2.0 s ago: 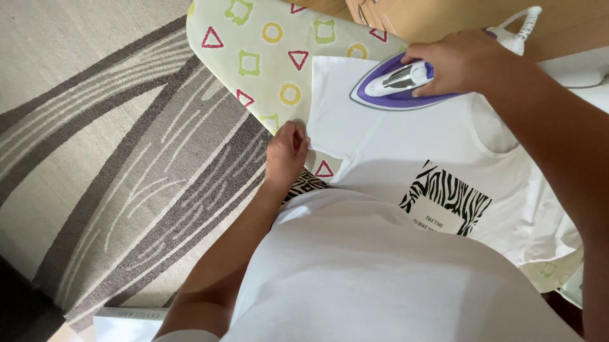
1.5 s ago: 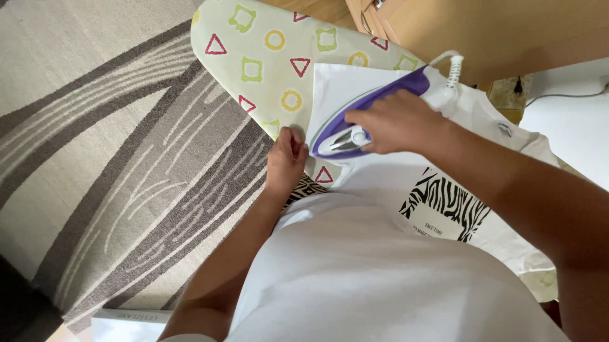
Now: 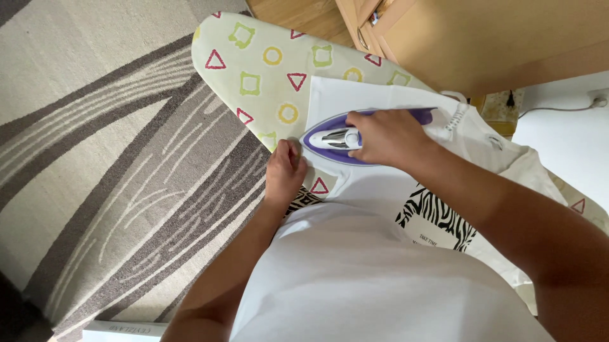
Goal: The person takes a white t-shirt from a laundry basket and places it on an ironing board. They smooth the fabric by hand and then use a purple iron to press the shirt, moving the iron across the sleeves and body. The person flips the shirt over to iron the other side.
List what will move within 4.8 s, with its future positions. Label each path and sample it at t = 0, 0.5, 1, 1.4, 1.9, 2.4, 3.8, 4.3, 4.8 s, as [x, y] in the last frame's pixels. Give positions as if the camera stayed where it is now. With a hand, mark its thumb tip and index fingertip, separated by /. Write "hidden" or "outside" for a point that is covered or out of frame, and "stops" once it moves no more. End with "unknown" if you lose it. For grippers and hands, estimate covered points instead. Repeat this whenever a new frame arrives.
purple and white iron: [367, 136] [373, 131] [368, 120] [369, 106] [451, 162] [448, 160] [410, 198] [411, 201] [402, 211]
white t-shirt with zebra print: [440, 188] [441, 189] [440, 189] [439, 187] [451, 194] [451, 194] [442, 203] [434, 194] [428, 188]
left hand: [300, 160]/[293, 154] [300, 160]/[295, 155] [300, 161]/[295, 155] [298, 161]/[297, 157] [359, 152]/[372, 141] [391, 151]/[394, 122] [321, 182]/[315, 180] [328, 200]/[327, 208] [319, 196]/[323, 201]
right hand: [354, 150]/[352, 123] [351, 138]/[361, 115] [341, 126]/[354, 102] [344, 103]/[362, 80] [432, 156]/[455, 136] [434, 140]/[457, 129] [395, 211]/[394, 183] [397, 211]/[395, 181] [394, 225]/[384, 198]

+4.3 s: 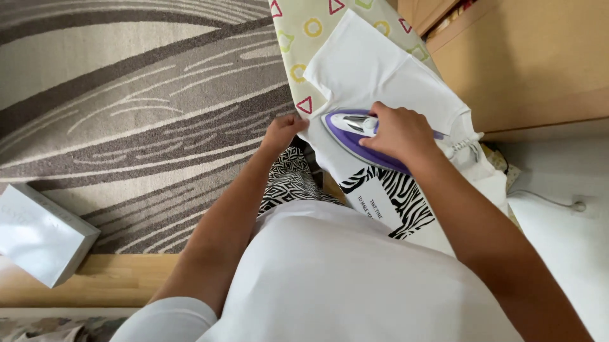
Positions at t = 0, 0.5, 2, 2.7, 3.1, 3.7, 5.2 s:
purple and white iron: [379, 139] [366, 141] [364, 132] [393, 129] [435, 109] [419, 62] [452, 208]
left hand: [307, 122]/[302, 131] [301, 117]/[302, 123] [290, 103]/[296, 116] [338, 66]/[322, 53] [354, 43]/[341, 46] [338, 36]/[333, 37] [391, 139]/[414, 117]
right hand: [363, 139]/[374, 117] [354, 147]/[357, 125] [351, 135]/[362, 116] [376, 139]/[387, 120] [418, 111]/[438, 100] [402, 62]/[424, 58] [441, 193]/[464, 204]

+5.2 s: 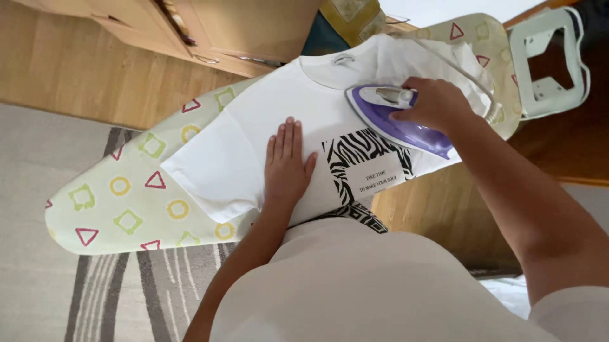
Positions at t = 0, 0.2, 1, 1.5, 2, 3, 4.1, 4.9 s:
purple and white iron: [404, 116] [385, 137] [476, 122] [569, 75] [585, 66] [558, 68] [441, 121] [435, 111]
left hand: [315, 152]/[298, 124] [316, 153]/[298, 125] [322, 156]/[304, 128] [332, 137]/[318, 117] [442, 52]/[442, 41] [470, 90]/[476, 59] [334, 110]/[314, 92] [378, 115]/[367, 90]
right hand: [385, 119]/[400, 93] [374, 145]/[382, 120] [454, 118]/[468, 102] [552, 62]/[573, 60] [505, 92]/[505, 97] [573, 39]/[570, 35] [425, 130]/[409, 104] [417, 101]/[419, 81]

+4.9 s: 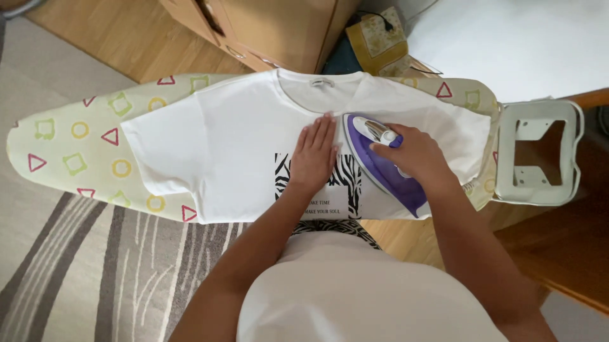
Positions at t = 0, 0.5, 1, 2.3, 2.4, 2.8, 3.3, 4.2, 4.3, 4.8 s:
purple and white iron: [385, 160] [393, 126] [386, 158] [382, 122] [385, 128] [403, 164] [420, 172] [395, 172] [380, 174] [356, 154]
left hand: [336, 146]/[333, 121] [344, 157]/[339, 128] [324, 154]/[323, 126] [347, 161]/[344, 130] [347, 162]/[344, 131] [347, 163]/[346, 131] [345, 163]/[345, 131] [314, 129]/[314, 119] [317, 125]/[314, 120] [315, 111]/[316, 114]
right hand: [366, 144]/[381, 127] [377, 105]/[397, 96] [366, 156]/[372, 134] [373, 94]/[386, 90] [376, 102]/[388, 98] [398, 138]/[410, 132] [413, 143]/[428, 143] [382, 175]/[381, 147] [363, 181]/[361, 154] [337, 154]/[335, 129]

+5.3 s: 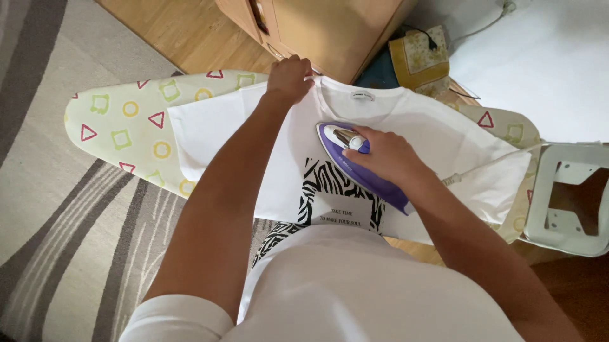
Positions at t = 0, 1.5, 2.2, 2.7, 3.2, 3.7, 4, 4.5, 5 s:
purple and white iron: [366, 161] [277, 201] [276, 200] [302, 213] [361, 187] [388, 211] [428, 173] [419, 175] [391, 167]
white t-shirt with zebra print: [344, 160] [322, 161] [327, 156] [332, 161] [347, 161] stops
left hand: [312, 82]/[310, 76] [232, 213]/[238, 216] [230, 215]/[238, 214] [218, 208]/[219, 209] [293, 178]/[302, 169] [318, 179]/[319, 159] [326, 181]/[317, 155] [323, 181]/[310, 155] [273, 160]/[249, 139]
right hand: [346, 151]/[350, 129] [256, 222]/[248, 195] [251, 216]/[250, 186] [282, 231]/[275, 202] [348, 201]/[338, 165] [375, 227]/[369, 194] [417, 175]/[416, 144] [408, 183]/[399, 151] [373, 171]/[372, 139]

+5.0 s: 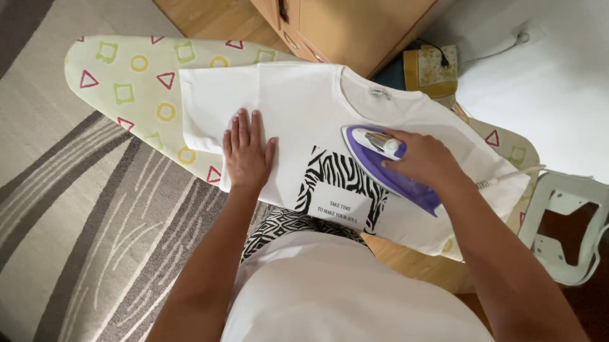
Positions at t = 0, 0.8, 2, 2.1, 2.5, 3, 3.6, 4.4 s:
purple and white iron: [396, 162] [345, 109] [508, 254] [535, 261] [578, 246] [587, 244] [587, 244] [582, 249]
white t-shirt with zebra print: [347, 152] [347, 152] [347, 152] [347, 152] [347, 152] [347, 152] [345, 150] [358, 179]
left hand: [277, 139]/[256, 114] [276, 151]/[269, 122] [282, 156]/[271, 127] [291, 161]/[278, 132] [385, 205]/[383, 182] [430, 214]/[441, 209] [462, 237]/[473, 230] [478, 243]/[484, 232]
right hand: [378, 163]/[381, 132] [320, 88]/[341, 90] [501, 234]/[521, 223] [533, 243]/[555, 227] [581, 229]/outside [505, 179]/[515, 160] [506, 179]/[512, 180] [608, 244]/[607, 228]

